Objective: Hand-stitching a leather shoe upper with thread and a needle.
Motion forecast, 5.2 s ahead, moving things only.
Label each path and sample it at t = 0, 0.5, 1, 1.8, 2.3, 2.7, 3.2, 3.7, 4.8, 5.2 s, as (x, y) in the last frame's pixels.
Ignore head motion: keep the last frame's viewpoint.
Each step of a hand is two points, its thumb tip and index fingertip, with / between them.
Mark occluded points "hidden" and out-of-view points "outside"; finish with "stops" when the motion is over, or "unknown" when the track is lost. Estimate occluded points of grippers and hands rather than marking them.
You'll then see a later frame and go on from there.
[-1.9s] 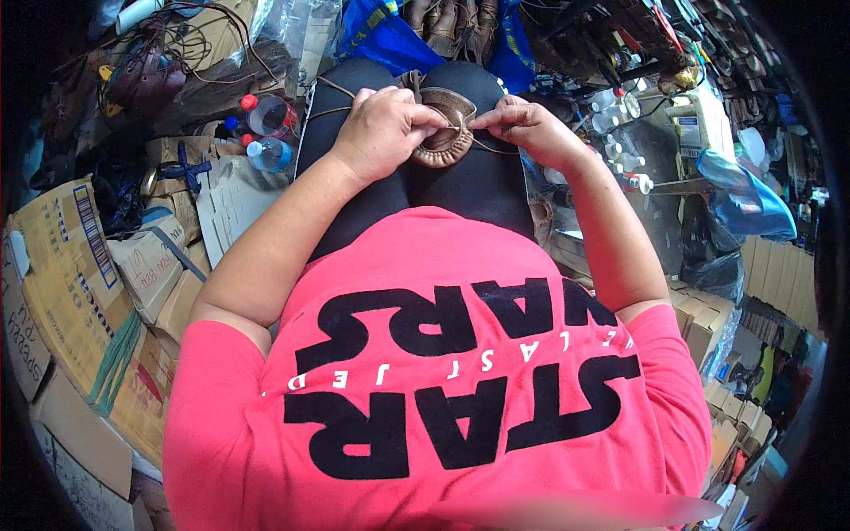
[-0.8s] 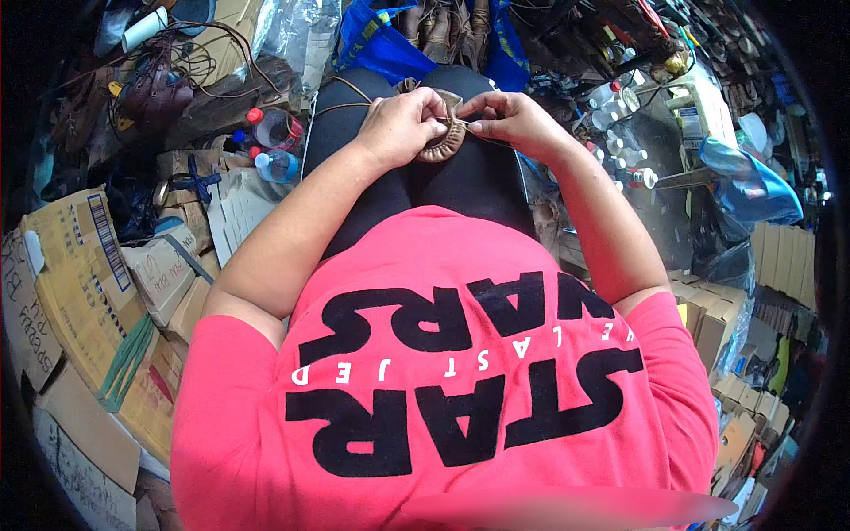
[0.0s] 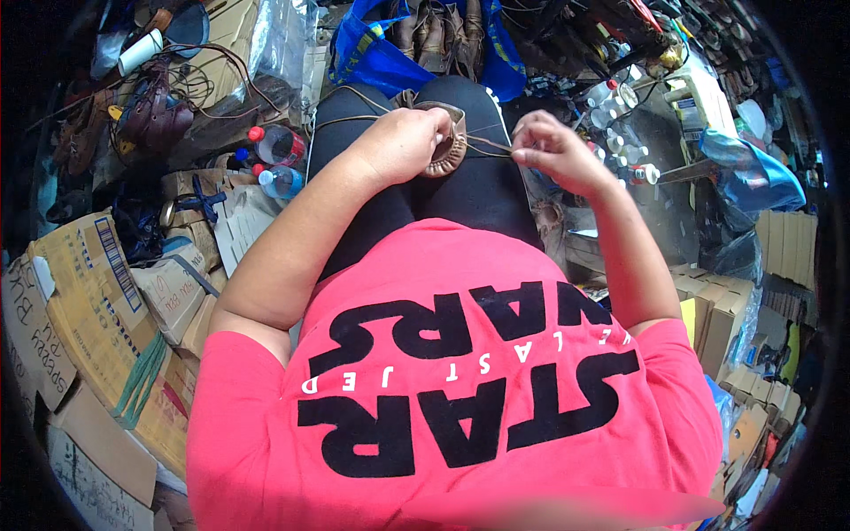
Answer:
brown leather shoe upper: (444, 141) (441, 140) (428, 138) (428, 138) (433, 144) (433, 147) (432, 151) (429, 153) (427, 134) (427, 134)
long tan stitching thread: (489, 143) (483, 151) (383, 132) (377, 135) (487, 137) (475, 137) (453, 145) (450, 145) (478, 133) (399, 191)
left hand: (437, 134)/(437, 130) (434, 139)/(436, 134) (306, 140)/(308, 139) unknown
right hand: (512, 151)/(514, 141) (480, 126)/(479, 119) (546, 111)/(543, 110) (673, 179)/(673, 175) (484, 122)/(477, 114) (476, 138)/(468, 129) (481, 141)/(466, 140) (472, 145)/(461, 139) (597, 167)/(605, 172) (635, 129)/(628, 134)

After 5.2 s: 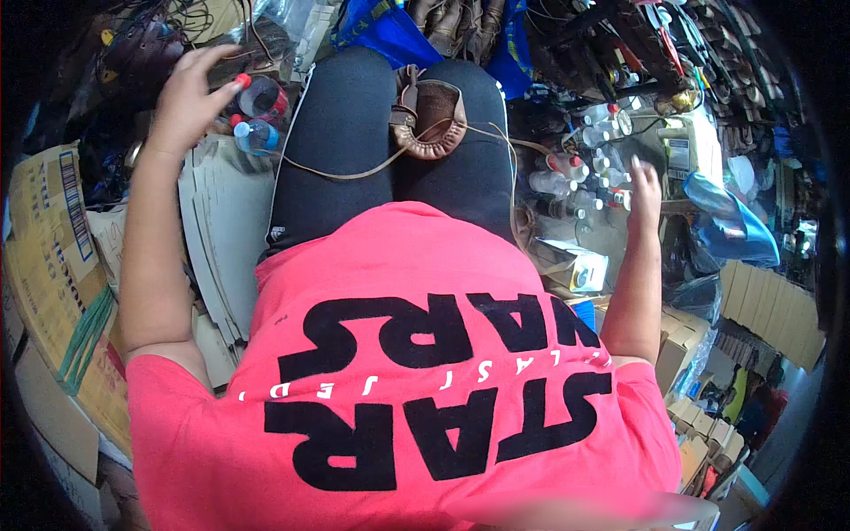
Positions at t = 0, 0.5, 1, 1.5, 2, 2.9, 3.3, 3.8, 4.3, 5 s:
brown leather shoe upper: (429, 117) (431, 126) (445, 107) (440, 105) (435, 139) (431, 132) (432, 133) (430, 133) (433, 130) (434, 120)
long tan stitching thread: (379, 167) (326, 88) (324, 88) (328, 94) (376, 160) (373, 161) (375, 160) (374, 158) (372, 154) (438, 144)
left hand: (244, 95)/(251, 61) (398, 158)/(413, 138) (416, 154)/(425, 131) (414, 170)/(430, 139) (464, 118)/(467, 108) (446, 119)/(464, 121) (451, 118)/(467, 121) (454, 125)/(467, 124) (447, 128)/(465, 124) (403, 145)/(417, 137)
right hand: (627, 158)/(620, 160) (443, 131)/(458, 116) (475, 142)/(478, 153) (472, 126)/(474, 130) (466, 138)/(469, 149) (491, 152)/(482, 142) (480, 156)/(480, 144) (488, 146)/(476, 136) (486, 140)/(474, 132) (480, 157)/(469, 137)

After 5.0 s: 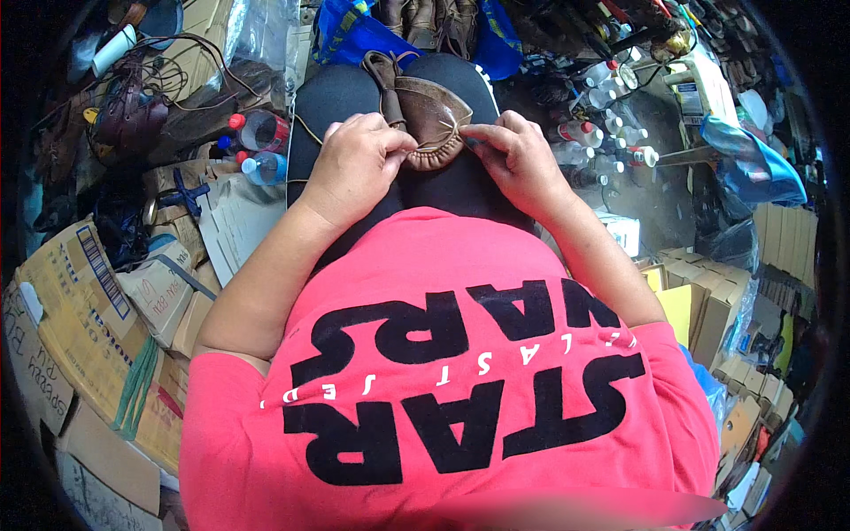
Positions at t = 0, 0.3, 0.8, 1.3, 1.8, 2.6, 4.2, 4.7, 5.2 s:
long tan stitching thread: (438, 142) (486, 152) (486, 152) (486, 153) (485, 150) (323, 135) (445, 125) (484, 123) (369, 107)
left hand: (402, 152)/(415, 140) (412, 127)/(424, 118) (405, 125)/(426, 117) (411, 126)/(430, 120) (426, 127)/(439, 120) (424, 122)/(432, 109) (373, 120)/(379, 119) (344, 42)/(378, 103) (47, 170)/(41, 166)
right hand: (483, 146)/(467, 129) (490, 141)/(464, 129) (489, 134)/(464, 127) (487, 136)/(464, 127) (478, 138)/(460, 125) (468, 131)/(457, 116) (500, 136)/(501, 132) (593, 59)/(578, 79) (637, 211)/(638, 206)

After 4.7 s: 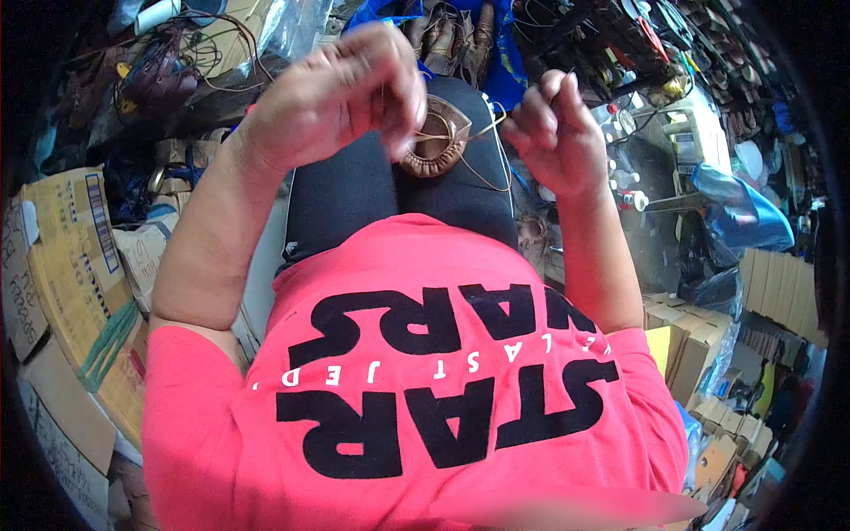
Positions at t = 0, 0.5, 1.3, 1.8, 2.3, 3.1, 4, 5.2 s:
brown leather shoe upper: (436, 135) (436, 135) (431, 147) (429, 153) (430, 149) (430, 135) (430, 135) (429, 146)
long tan stitching thread: (481, 131) (382, 113) (459, 141) (341, 92) (446, 152) (463, 153) (378, 119) (426, 137)
metal stitching needle: hidden hidden hidden hidden hidden hidden (520, 132) (468, 139)
left hand: (379, 43)/(396, 97) (75, 105)/(69, 99) (450, 140)/(458, 134) (442, 152)/(458, 148) (438, 138)/(443, 120) (268, 30)/(274, 55) (324, 94)/(334, 79) (451, 128)/(465, 130)
right hand: (584, 90)/(569, 106) (622, 250)/(623, 245) (476, 156)/(471, 146) (487, 160)/(471, 156) (473, 153)/(473, 153) (566, 235)/(572, 244) (525, 154)/(532, 158) (485, 150)/(479, 140)

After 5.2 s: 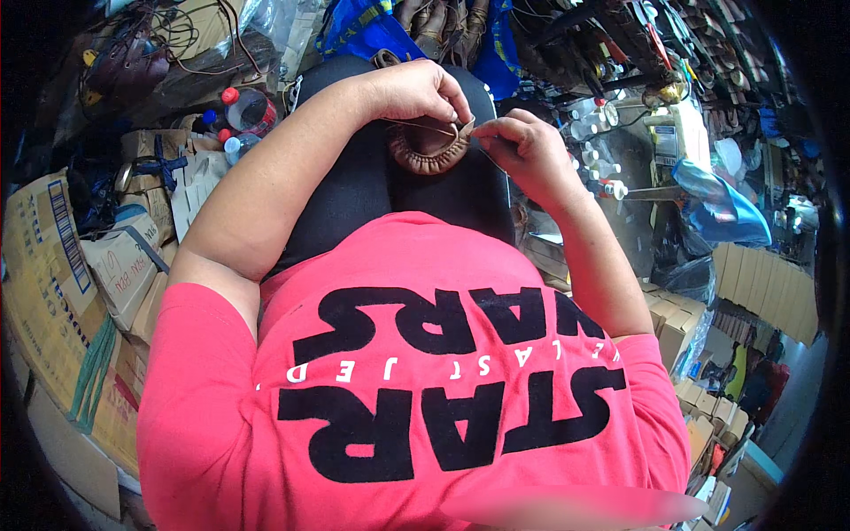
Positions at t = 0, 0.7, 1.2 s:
long tan stitching thread: (425, 127) (486, 151) (484, 149)

